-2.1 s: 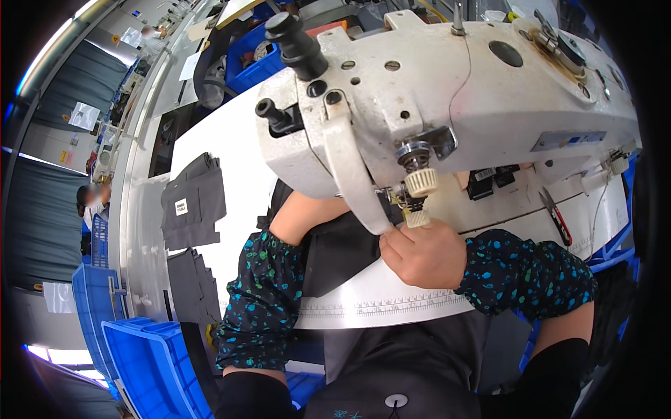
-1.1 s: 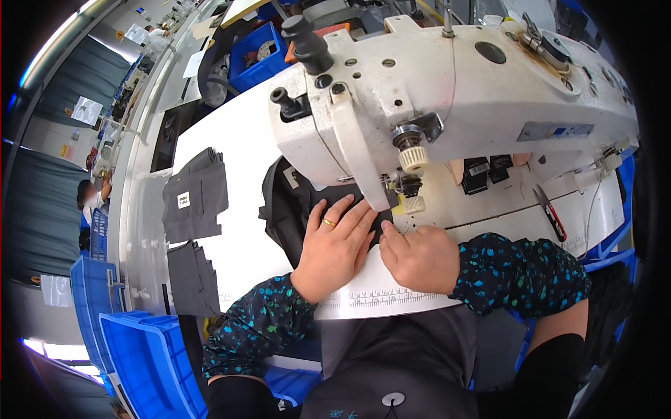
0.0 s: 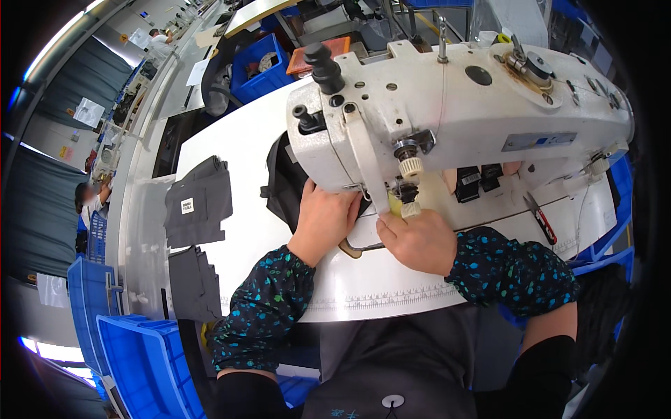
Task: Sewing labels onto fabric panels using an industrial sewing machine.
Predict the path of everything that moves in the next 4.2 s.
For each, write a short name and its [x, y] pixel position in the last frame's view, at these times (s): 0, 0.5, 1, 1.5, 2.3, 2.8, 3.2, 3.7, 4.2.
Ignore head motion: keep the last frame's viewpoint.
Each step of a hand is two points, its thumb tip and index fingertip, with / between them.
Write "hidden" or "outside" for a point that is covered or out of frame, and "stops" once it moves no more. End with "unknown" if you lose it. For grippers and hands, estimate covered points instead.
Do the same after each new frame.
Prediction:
sewn dark fabric lining: [287, 191] [306, 252] [326, 295] [367, 274] [594, 309] hidden hidden hidden hidden
dark fabric panel with white logo label: [199, 206] [199, 206] [199, 206] [199, 206] [199, 206] [193, 205] [235, 236] [295, 253] [290, 256]
left hand: [356, 198]/[354, 196] [336, 274]/[338, 254] [295, 284]/[293, 267] [299, 259]/[299, 256] [326, 264]/[325, 266] [225, 211]/[218, 208] [279, 240]/[278, 243] outside outside
right hand: [391, 237]/[390, 231] [377, 272]/[368, 259] [341, 296]/[350, 285] [413, 297]/[430, 266] [585, 320]/[601, 307] [582, 271]/[588, 260] [414, 281]/[410, 260] [363, 247]/[365, 233] [357, 250]/[358, 238]

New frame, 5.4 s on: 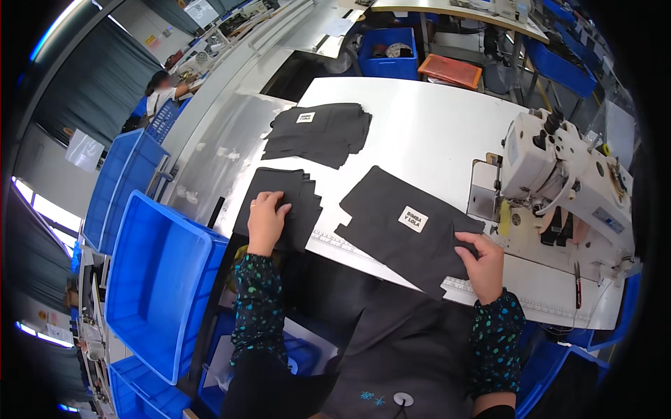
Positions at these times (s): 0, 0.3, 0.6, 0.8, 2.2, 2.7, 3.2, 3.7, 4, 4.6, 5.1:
dark fabric panel with white logo label: [407, 227] [406, 229] [444, 238] [450, 220] hidden hidden hidden hidden hidden hidden hidden
plain dark fabric panel: [281, 207] [280, 205] [351, 217] [392, 226] [421, 273] [422, 276] [422, 272] [423, 271] [422, 272] [417, 270] [426, 230]
left hand: [284, 200]/[280, 191] [284, 200]/[281, 202] [395, 245]/[388, 240] [442, 266]/[439, 255] [461, 242]/[471, 235] [460, 236]/[468, 231] [459, 236]/[456, 234] [459, 248]/[455, 244] [455, 247]/[453, 242] [446, 232]/[443, 229] [472, 218]/[473, 214]
right hand: [459, 249]/[460, 235] [459, 251]/[459, 236] [457, 250]/[457, 242] [457, 246]/[462, 242] [471, 245]/[470, 242] [471, 246]/[471, 244] [461, 249]/[464, 248] [460, 251]/[461, 248] [458, 251]/[459, 250] [450, 275]/[459, 286] [434, 270]/[444, 278]

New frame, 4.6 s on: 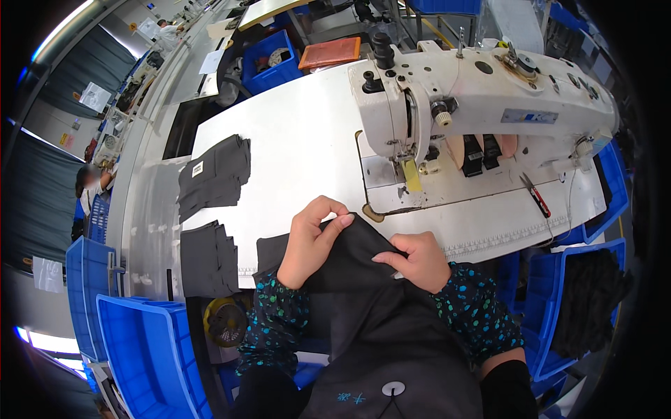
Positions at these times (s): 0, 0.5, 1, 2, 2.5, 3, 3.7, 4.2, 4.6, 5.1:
plain dark fabric panel: [338, 267] [330, 227] [343, 222] [348, 234] [348, 235] [350, 227] [350, 225] [350, 223] [350, 220] [325, 207]
left hand: [350, 219]/[345, 217] [374, 191]/[374, 187] [391, 186]/[391, 184] [386, 187]/[383, 187] [387, 186]/[384, 186] [388, 179]/[383, 174] [390, 171]/[386, 164] [387, 170]/[385, 161] [384, 177]/[381, 162] [389, 213]/[396, 195]
right hand: [375, 257]/[394, 261] [357, 259]/[373, 262] [409, 215]/[402, 209] [411, 217]/[402, 209] [412, 217]/[403, 210] [415, 206]/[404, 198] [415, 197]/[405, 193] [415, 200]/[405, 194] [413, 222]/[409, 214] [413, 229]/[409, 219]

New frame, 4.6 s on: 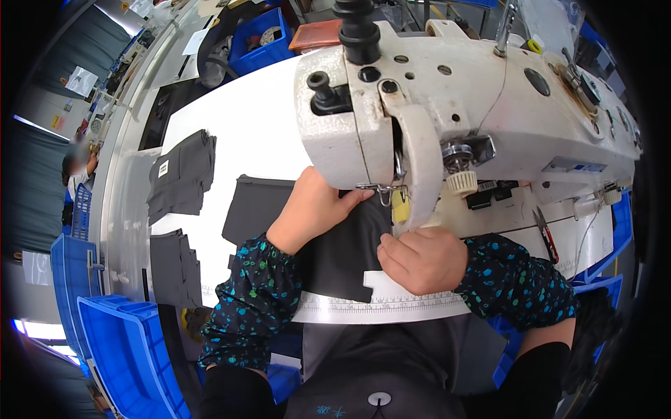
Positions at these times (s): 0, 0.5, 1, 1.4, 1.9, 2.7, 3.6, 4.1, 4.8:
plain dark fabric panel: [320, 247] [293, 231] [286, 215] [284, 217] [289, 219] [285, 229] [283, 222] stops
black printed care label: hidden hidden hidden hidden hidden [482, 188] [376, 249] [388, 253] [368, 213]
small black label: hidden hidden hidden hidden hidden hidden [502, 181] [406, 232] [389, 214]
left hand: [367, 195]/[365, 176] [369, 241]/[379, 221] [367, 218]/[374, 207] [369, 217]/[374, 206] [370, 215]/[376, 203] [377, 233]/[379, 216] [384, 239]/[387, 238] [388, 247]/[393, 250] [349, 215]/[351, 202]
right hand: [396, 257]/[392, 248] [395, 263]/[392, 251] [396, 244]/[399, 242] [396, 242]/[399, 240] [402, 244]/[407, 243] [489, 207]/[486, 197] [513, 184]/[512, 176] [409, 284]/[412, 281] [394, 222]/[396, 211]

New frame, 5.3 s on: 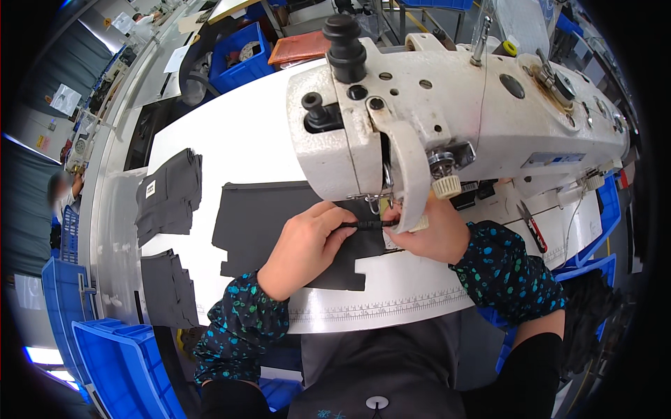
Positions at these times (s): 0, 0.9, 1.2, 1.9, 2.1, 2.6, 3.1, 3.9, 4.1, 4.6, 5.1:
plain dark fabric panel: [273, 230] [273, 230] [273, 230] [276, 227] [274, 227] [273, 227] [271, 227] [310, 243] [272, 220] [284, 229] [282, 228]
black printed care label: [364, 224] [368, 251] [396, 291] hidden hidden hidden hidden [335, 218] hidden hidden hidden
small black label: [384, 223] [380, 250] hidden hidden hidden hidden hidden hidden hidden hidden hidden
right hand: [385, 224]/[404, 225] [382, 248]/[382, 238] [380, 231]/[382, 227] [376, 278]/[380, 261] [377, 278]/[381, 261] [379, 273]/[380, 260] [386, 238]/[374, 219] [386, 244]/[383, 236] [389, 244]/[390, 239] [388, 243]/[390, 237] [388, 253]/[391, 246]

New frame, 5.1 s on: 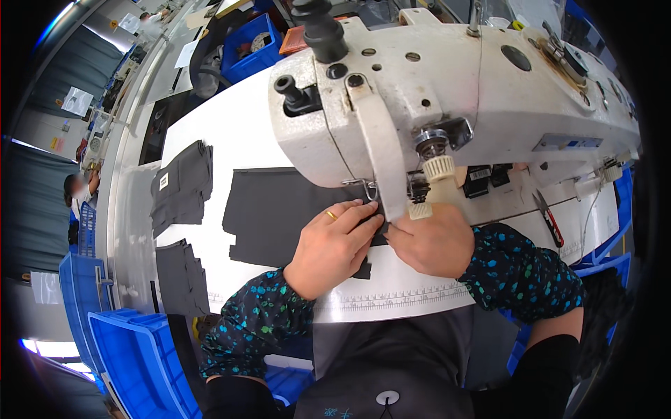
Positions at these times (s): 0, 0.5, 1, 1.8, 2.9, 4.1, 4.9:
plain dark fabric panel: [285, 217] [282, 206] [284, 202] [286, 203] [271, 186] [342, 279] [343, 266]
left hand: [367, 237]/[378, 219] [364, 218]/[376, 199] [361, 222]/[374, 207] [360, 235]/[372, 212] [332, 203]/[332, 189] [364, 216]/[367, 189] [359, 196]/[356, 175]
right hand: [398, 242]/[401, 235] [398, 234]/[392, 221] [403, 227]/[410, 221] [402, 227]/[401, 224] [397, 232]/[389, 222] [390, 257]/[385, 247] [617, 165]/[623, 155]

